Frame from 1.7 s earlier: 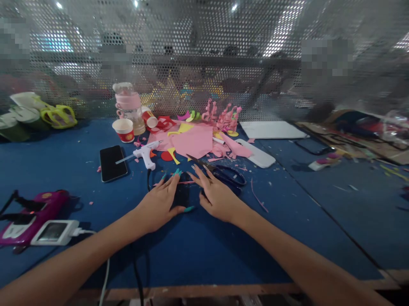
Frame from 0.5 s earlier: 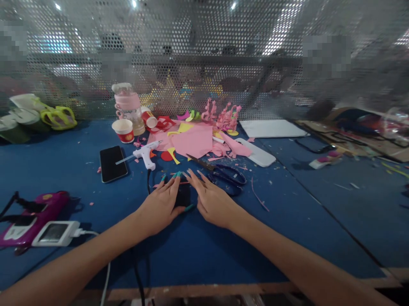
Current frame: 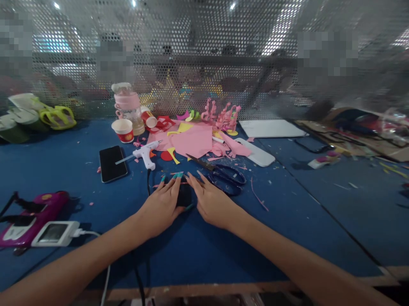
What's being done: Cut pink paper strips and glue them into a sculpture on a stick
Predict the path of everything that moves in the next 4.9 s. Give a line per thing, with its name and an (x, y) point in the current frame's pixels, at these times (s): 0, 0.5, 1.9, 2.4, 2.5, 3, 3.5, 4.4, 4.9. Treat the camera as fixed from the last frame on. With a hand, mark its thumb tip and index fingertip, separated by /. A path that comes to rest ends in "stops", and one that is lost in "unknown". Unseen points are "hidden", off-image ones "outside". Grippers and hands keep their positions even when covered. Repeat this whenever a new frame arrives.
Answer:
left hand: (181, 205)/(182, 180) (183, 203)/(183, 177) (184, 211)/(182, 183) (185, 210)/(185, 183) (185, 212)/(184, 182) (182, 218)/(183, 183) (184, 219)/(183, 182) (186, 214)/(182, 174) (191, 218)/(186, 178)
right hand: (198, 199)/(186, 178) (205, 192)/(196, 160) (205, 195)/(193, 165) (205, 199)/(192, 170) (195, 205)/(187, 177) (184, 214)/(186, 181) (185, 214)/(186, 179) (184, 210)/(184, 175) (191, 204)/(187, 171)

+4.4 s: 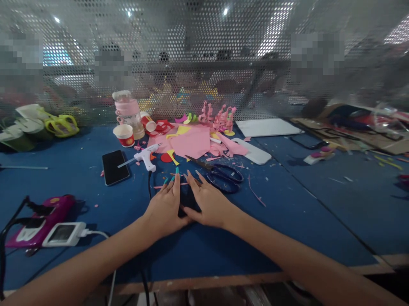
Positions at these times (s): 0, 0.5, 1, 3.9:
thin stick wrapped in pink paper: (178, 184) (177, 185) (180, 188) (157, 179)
left hand: (187, 213)/(182, 174) (192, 216)/(186, 178) (183, 201)/(187, 173) (160, 170)/(162, 159)
right hand: (185, 209)/(184, 175) (192, 203)/(186, 171) (201, 179)/(197, 160) unknown

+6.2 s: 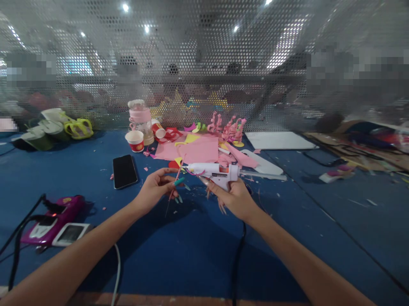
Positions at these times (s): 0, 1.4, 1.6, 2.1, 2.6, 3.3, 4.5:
thin stick wrapped in pink paper: (174, 185) (175, 185) (176, 185) (168, 174) (142, 153) (184, 182) (188, 190)
white hot glue gun: (215, 172) (217, 172) (218, 171) (211, 172) (147, 170) stops
left hand: (181, 183)/(179, 173) (182, 183)/(178, 172) (182, 184)/(178, 172) (173, 171)/(167, 163) (145, 153)/(143, 146) (171, 188)/(182, 186) (192, 209)/(188, 187)
right hand: (205, 181)/(202, 182) (207, 181)/(202, 175) (208, 180)/(202, 172) (207, 181)/(202, 178) (148, 176)/(150, 166) (223, 177)/(215, 162) (203, 201)/(194, 176)

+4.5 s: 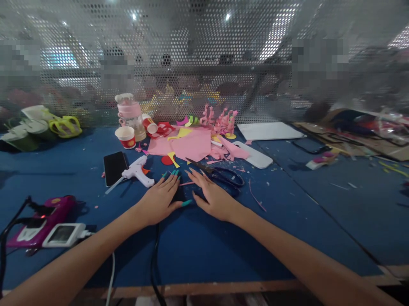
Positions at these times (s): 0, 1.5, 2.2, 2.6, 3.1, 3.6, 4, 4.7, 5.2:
thin stick wrapped in pink paper: (181, 184) (183, 188) (182, 188) (182, 188) (183, 186) (181, 189) (182, 189) (178, 186) (178, 159)
left hand: (184, 203)/(181, 182) (183, 211)/(183, 190) (185, 210)/(184, 191) (186, 212)/(184, 189) (187, 210)/(184, 186) (185, 209)/(184, 190) (185, 210)/(184, 189) (178, 190)/(178, 174) (186, 162)/(190, 164)
right hand: (195, 194)/(186, 170) (197, 199)/(187, 178) (195, 204)/(189, 180) (196, 206)/(189, 180) (196, 201)/(188, 176) (195, 203)/(187, 179) (194, 212)/(186, 180) (218, 177)/(222, 164) (215, 178)/(220, 172)

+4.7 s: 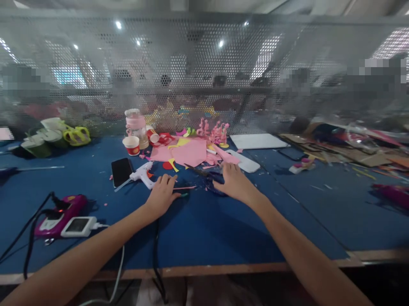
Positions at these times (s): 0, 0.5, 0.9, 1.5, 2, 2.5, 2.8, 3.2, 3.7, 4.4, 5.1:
thin stick wrapped in pink paper: (179, 188) (179, 162) (167, 150) (159, 148) (167, 152) (172, 154) (172, 156) (172, 158) (172, 160) (170, 152) (166, 151)
blue-handled scissors: (210, 178) (210, 175) (215, 163) (198, 174) (198, 167) (202, 166) (202, 166) (201, 168) (199, 169) (203, 167) (210, 164)
left hand: (179, 191)/(179, 177) (186, 164)/(189, 166) (174, 147)/(169, 150) (167, 142)/(162, 145) (177, 149)/(173, 146) (181, 152)/(177, 148) (182, 153)/(179, 150) (182, 156)/(180, 154) (185, 157)/(181, 156) (179, 151)/(175, 152) (176, 147)/(170, 152)
right hand: (214, 180)/(218, 169) (212, 181)/(215, 176) (213, 166)/(209, 175) (201, 173)/(194, 185) (200, 169)/(191, 180) (202, 169)/(193, 176) (199, 169)/(194, 177) (194, 169)/(195, 183) (192, 166)/(197, 184) (192, 166)/(197, 182) (203, 163)/(196, 173)

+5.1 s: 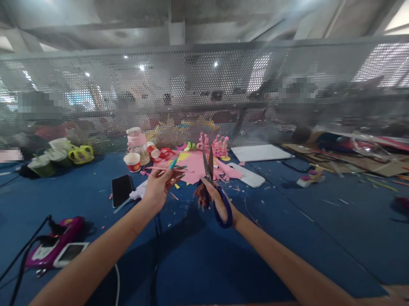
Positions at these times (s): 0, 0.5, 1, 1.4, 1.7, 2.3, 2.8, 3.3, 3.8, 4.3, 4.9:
thin stick wrapped in pink paper: (166, 169) (169, 172) (171, 175) (172, 178) (172, 179) (172, 179) (178, 178) (173, 167) (179, 173) (176, 174) (175, 174)
blue-handled scissors: (211, 182) (202, 186) (203, 184) (203, 186) (204, 186) (209, 182) (208, 182) (209, 183) (205, 183) stops
left hand: (176, 165)/(170, 170) (179, 168)/(171, 173) (179, 171)/(175, 175) (181, 176)/(180, 175) (182, 177)/(180, 177) (183, 177)/(180, 176) (183, 172)/(179, 168) (182, 166)/(183, 161) (184, 174)/(184, 177) (176, 179)/(181, 180) (176, 180)/(180, 184)
right hand: (204, 182)/(197, 191) (196, 189)/(196, 198) (198, 187)/(197, 198) (192, 190)/(197, 201) (196, 187)/(200, 202) (198, 182)/(210, 200) (195, 184)/(202, 202) (204, 180)/(197, 192) (197, 187)/(201, 199) stops

